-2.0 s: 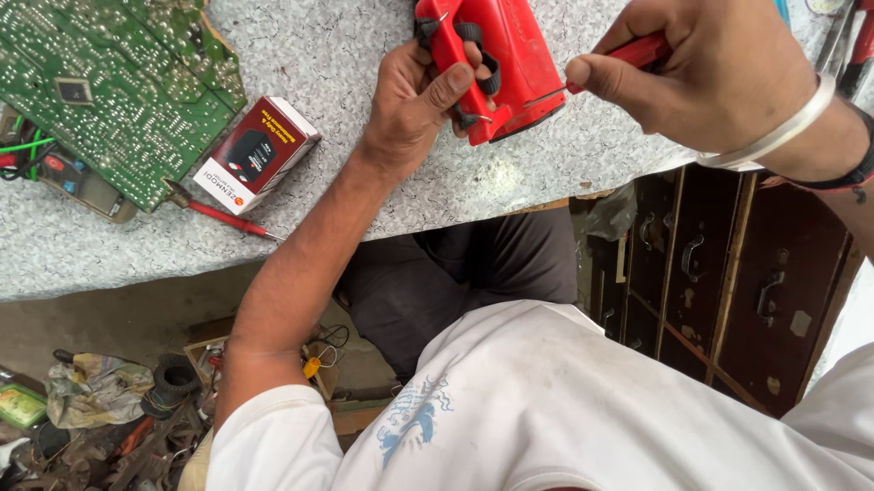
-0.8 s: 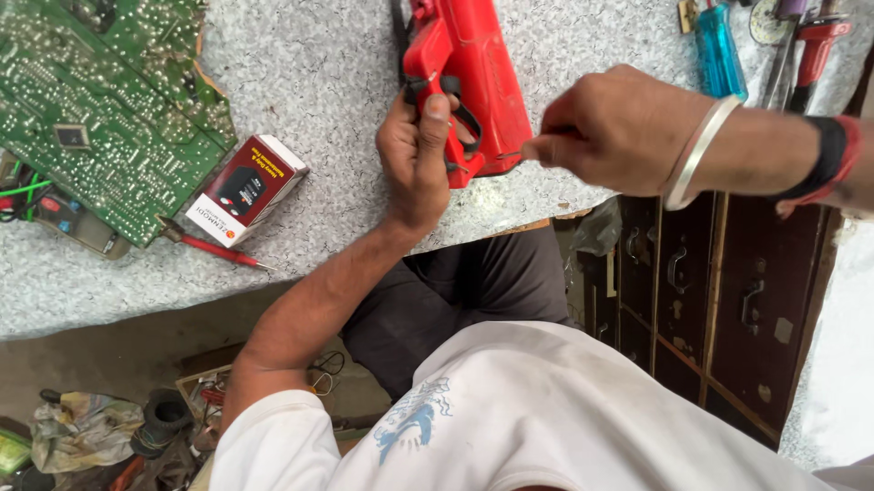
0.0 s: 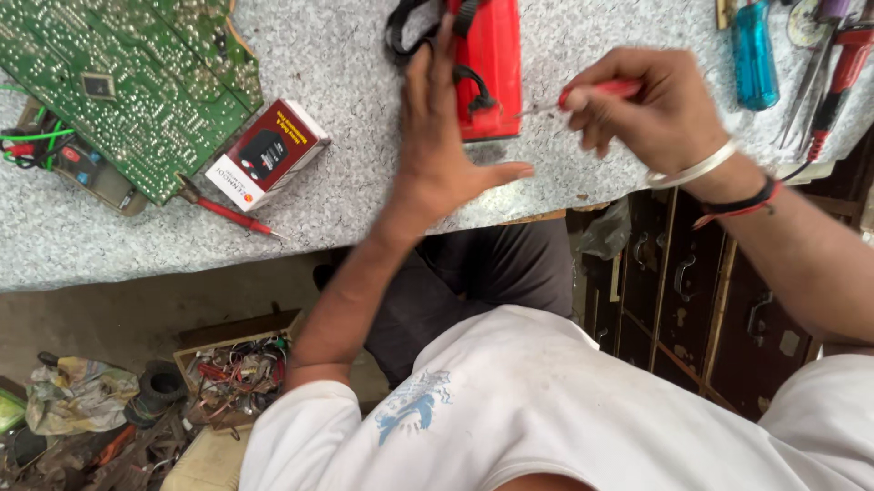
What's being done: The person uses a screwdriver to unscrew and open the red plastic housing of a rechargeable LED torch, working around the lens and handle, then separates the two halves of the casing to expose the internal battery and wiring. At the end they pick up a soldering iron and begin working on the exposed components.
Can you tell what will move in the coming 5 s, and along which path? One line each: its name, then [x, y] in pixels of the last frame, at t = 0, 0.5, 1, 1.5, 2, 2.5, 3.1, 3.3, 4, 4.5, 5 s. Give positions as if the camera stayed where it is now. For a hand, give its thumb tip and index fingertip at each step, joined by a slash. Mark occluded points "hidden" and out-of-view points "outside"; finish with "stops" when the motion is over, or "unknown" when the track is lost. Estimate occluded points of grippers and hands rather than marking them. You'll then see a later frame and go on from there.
red plastic LED torch: [488, 41] [487, 39] [487, 43] [488, 45] [467, 50] [486, 31] [486, 41] [486, 40] [490, 30] stops
red-handled screwdriver: [587, 95] [567, 123] [560, 123] [559, 130] [636, 79] [547, 125] [549, 122] [552, 122] [549, 123] stops
left hand: [522, 154]/[432, 19] [521, 113]/[479, 50] [511, 120]/[486, 53] [515, 119]/[495, 53] [453, 129]/[424, 49] [489, 129]/[462, 65] [506, 120]/[491, 61] [506, 119]/[499, 67] [506, 120]/[500, 66] [507, 117]/[497, 62] [503, 109]/[496, 61]
right hand: [576, 93]/[570, 99] [548, 134]/[547, 117] [548, 133]/[547, 118] [546, 148]/[554, 141] [620, 95]/[664, 51] [535, 132]/[552, 120] [552, 113]/[539, 138] [558, 120]/[544, 136] [539, 125]/[534, 157] [527, 136]/[549, 137] [548, 111]/[538, 167]

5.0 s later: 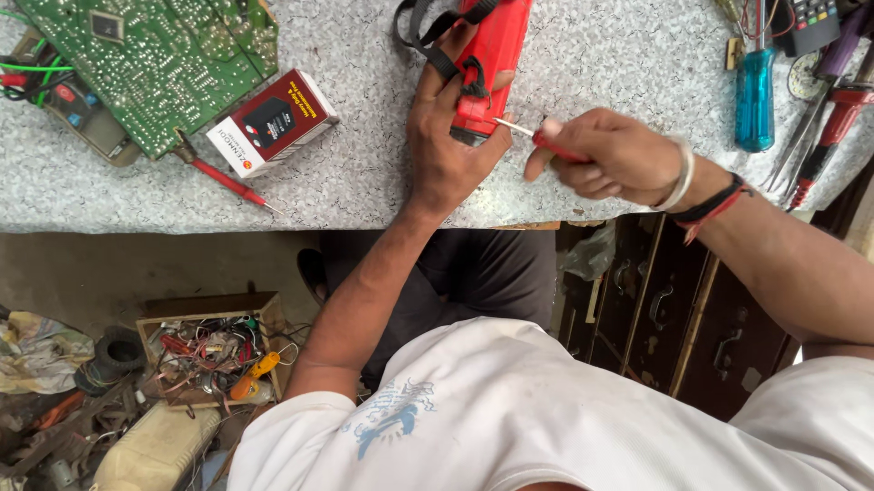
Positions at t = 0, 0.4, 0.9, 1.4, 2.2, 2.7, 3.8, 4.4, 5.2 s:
red plastic LED torch: [498, 41] [493, 41] [494, 38] [497, 42] [486, 40] [485, 41] [483, 26] [485, 30] [485, 33]
red-handled screwdriver: [548, 142] [545, 134] [549, 124] [550, 128] [547, 119] [551, 114] [555, 104] [553, 109] [556, 117]
left hand: [506, 117]/[505, 70] [506, 111]/[505, 65] [504, 115]/[502, 65] [506, 113]/[504, 65] [506, 106]/[498, 58] [506, 103]/[498, 54] [503, 101]/[496, 56] stops
right hand: [549, 125]/[534, 179] [528, 144]/[541, 151] [539, 126]/[529, 158] [532, 117]/[527, 166] [553, 95]/[560, 109] [548, 88]/[551, 119] [547, 107]/[559, 106] [556, 94]/[552, 109] [550, 110]/[552, 107]

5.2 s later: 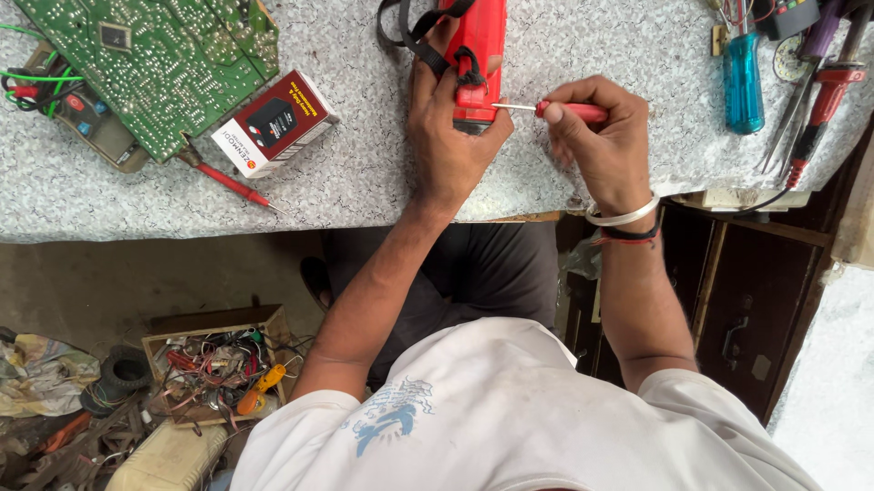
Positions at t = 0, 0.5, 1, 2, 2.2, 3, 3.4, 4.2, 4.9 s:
red plastic LED torch: [478, 33] [476, 32] [473, 12] [473, 12] [472, 20] [471, 27] [471, 26] [476, 17] [460, 37]
red-handled screwdriver: [550, 110] [545, 107] [546, 108] [544, 105] [548, 104] [544, 104] [548, 104] [679, 65] [545, 129]
left hand: [504, 109]/[492, 59] [502, 106]/[490, 55] [497, 106]/[487, 59] [495, 105]/[485, 55] [499, 105]/[487, 56] [497, 103]/[488, 55] [497, 103]/[485, 55] [498, 95]/[480, 29] [435, 109]/[423, 48]
right hand: [544, 104]/[546, 102] [544, 119]/[546, 103] [550, 85]/[541, 114] [554, 89]/[540, 107] [548, 121]/[549, 90] [555, 102]/[541, 92] [545, 104]/[544, 91] [701, 63]/[703, 55] [529, 126]/[546, 118]

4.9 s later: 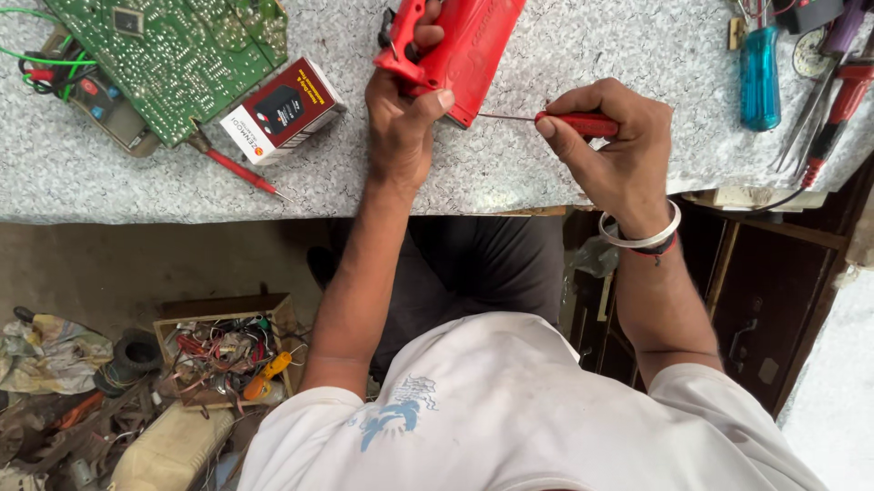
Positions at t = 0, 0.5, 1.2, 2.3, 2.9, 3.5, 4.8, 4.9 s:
red plastic LED torch: [472, 27] [486, 27] [489, 26] [485, 15] [485, 16] [445, 30] [481, 84] [480, 86]
red-handled screwdriver: [556, 123] [547, 127] [535, 131] [547, 119] [531, 122] [497, 108] [646, 80] [620, 83]
left hand: [445, 101]/[434, 39] [478, 103]/[459, 45] [493, 108]/[474, 49] [481, 96]/[459, 43] [483, 102]/[460, 53] [411, 112]/[408, 100] [442, 114]/[461, 48] [445, 118]/[462, 55]
right hand: [539, 119]/[557, 111] [530, 121]/[535, 124] [524, 133]/[517, 161] [526, 124]/[539, 95] [533, 138]/[507, 114] [466, 139]/[488, 113] [614, 77]/[749, 17] [596, 85]/[697, 30]

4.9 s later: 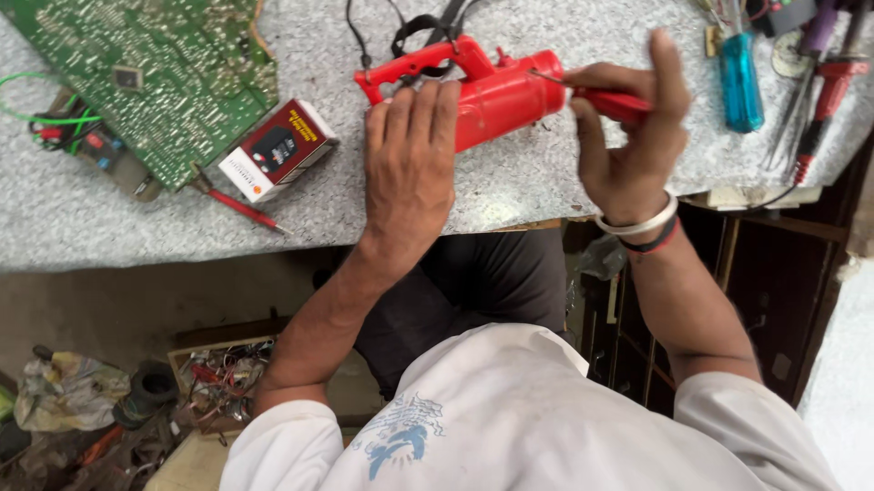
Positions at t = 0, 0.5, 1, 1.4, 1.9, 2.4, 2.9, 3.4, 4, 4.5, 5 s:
red plastic LED torch: [468, 106] [470, 108] [462, 111] [448, 83] [443, 103] [446, 106] [441, 105] [440, 24] [466, 35] [462, 51] [454, 102]
red-handled screwdriver: [598, 97] [590, 104] [538, 78] [569, 48] [555, 74] [564, 53] [573, 33] [581, 13] [599, 23] [578, 42] [547, 137]
left hand: [438, 139]/[449, 80] [440, 148]/[451, 82] [438, 154]/[440, 68] [541, 74]/[534, 59] [535, 92]/[529, 81] [522, 112]/[513, 113] [519, 156]/[518, 92] [531, 11]/outside [499, 43]/outside [497, 74]/outside [516, 158]/[475, 22]
right hand: [577, 99]/[662, 46] [571, 105]/[631, 48] [537, 99]/[527, 4] [537, 61]/[575, 46] [539, 83]/[551, 72] [580, 68]/[557, 86] [521, 92]/[562, 108] [586, 29]/[619, 33] [619, 26]/[613, 6] [603, 38]/[592, 19] [542, 126]/[521, 173]

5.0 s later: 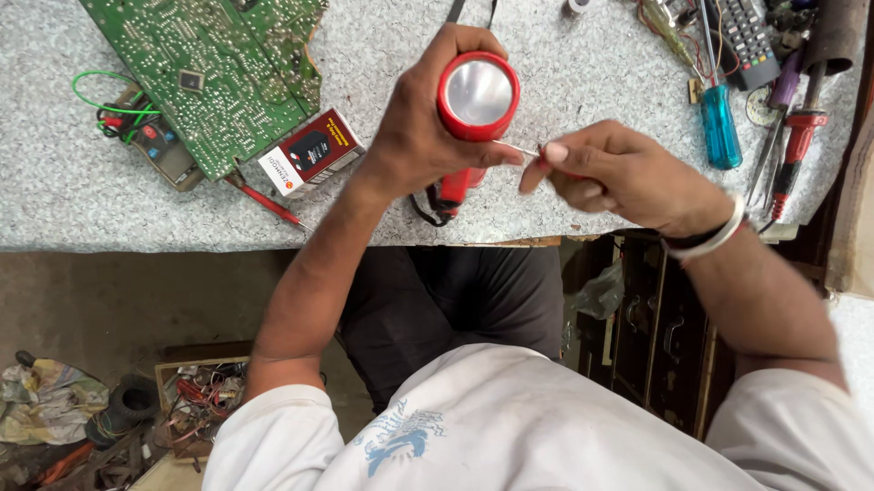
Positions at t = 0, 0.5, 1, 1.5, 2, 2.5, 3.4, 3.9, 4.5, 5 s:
red-handled screwdriver: [552, 158] [556, 162] [557, 168] [563, 150] [557, 163] [565, 159] [562, 155] [563, 142] [570, 135] [572, 117]
left hand: [524, 172]/[496, 56] [519, 191]/[490, 80] [523, 190]/[494, 77] [528, 165]/[488, 70] [523, 180]/[489, 66] [529, 169]/[491, 69] [523, 168]/[484, 59] [528, 160]/[484, 65] [526, 148]/[487, 49] [522, 138]/[492, 45]
right hand: [548, 148]/[527, 190] [536, 174]/[531, 192] [535, 186]/[545, 176] [556, 176]/[540, 149] [535, 179]/[550, 165] [565, 124]/[558, 180] [547, 172]/[558, 143] [561, 135]/[557, 178] [571, 116]/[555, 167] [583, 104]/[579, 98]

